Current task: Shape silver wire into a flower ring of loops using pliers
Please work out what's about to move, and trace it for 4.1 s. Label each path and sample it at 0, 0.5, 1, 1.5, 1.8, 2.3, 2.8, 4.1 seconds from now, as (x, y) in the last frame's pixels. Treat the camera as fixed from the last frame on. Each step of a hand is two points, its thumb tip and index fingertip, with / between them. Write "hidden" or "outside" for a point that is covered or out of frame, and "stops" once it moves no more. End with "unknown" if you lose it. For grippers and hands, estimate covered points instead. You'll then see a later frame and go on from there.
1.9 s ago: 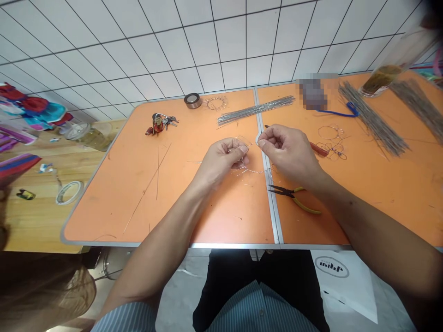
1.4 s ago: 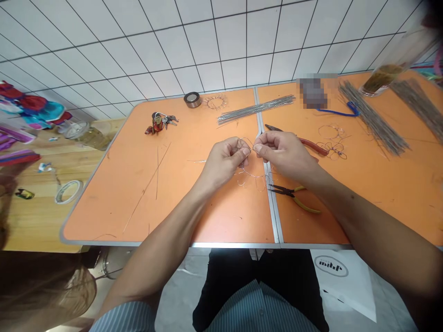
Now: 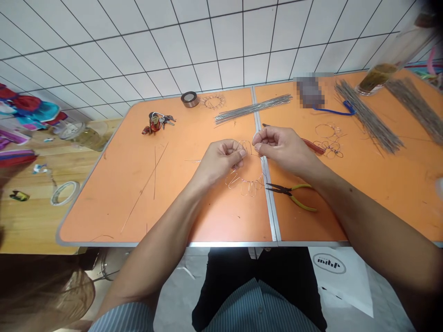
left hand: (254, 152)/(244, 158) (248, 142)/(243, 148) (248, 148)/(244, 152) (246, 147)/(242, 150) (245, 146)/(242, 150) (256, 153)/(250, 157) (256, 154)/(245, 161) (251, 150)/(242, 155)
right hand: (256, 151)/(254, 148) (255, 147)/(256, 148) (252, 150)/(255, 152) (250, 148)/(255, 151) (248, 148)/(255, 151) (249, 148)/(255, 150) (251, 150)/(256, 151) (247, 153)/(249, 149)

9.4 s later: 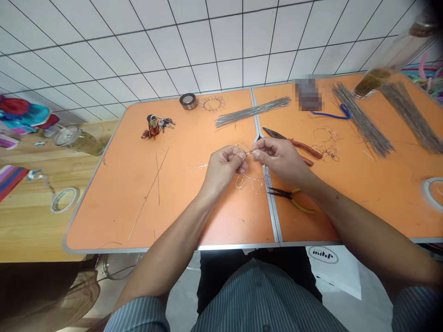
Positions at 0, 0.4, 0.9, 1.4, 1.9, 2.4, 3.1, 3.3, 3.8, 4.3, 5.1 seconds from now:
left hand: (250, 153)/(244, 160) (252, 152)/(248, 156) (249, 155)/(247, 159) (248, 156)/(245, 159) (249, 153)/(246, 157) (248, 149)/(244, 158) (250, 152)/(246, 158) (254, 152)/(249, 151) (250, 150)/(244, 155) stops

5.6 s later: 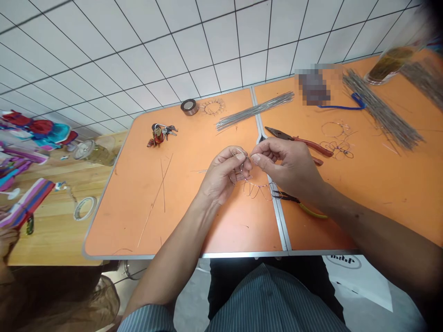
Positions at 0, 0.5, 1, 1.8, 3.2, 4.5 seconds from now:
left hand: (249, 154)/(242, 160) (247, 153)/(241, 156) (250, 154)/(248, 153) (247, 156)/(247, 162) (245, 151)/(240, 156) (250, 151)/(247, 157)

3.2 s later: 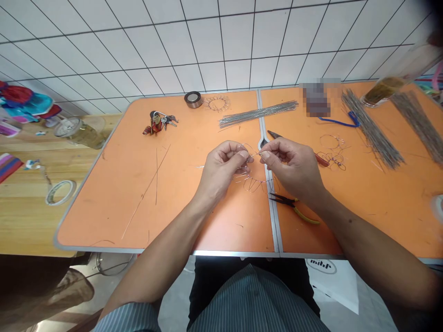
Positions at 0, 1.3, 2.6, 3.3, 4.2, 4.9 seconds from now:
left hand: (252, 150)/(246, 155) (258, 151)/(253, 157) (255, 152)/(252, 158) (252, 160)/(249, 162) (252, 162)/(248, 164) (256, 162)/(253, 165)
right hand: (263, 154)/(262, 159) (259, 157)/(259, 162) (261, 155)/(259, 161) (258, 158)/(257, 163) (258, 161)/(256, 167) (257, 163)/(259, 167)

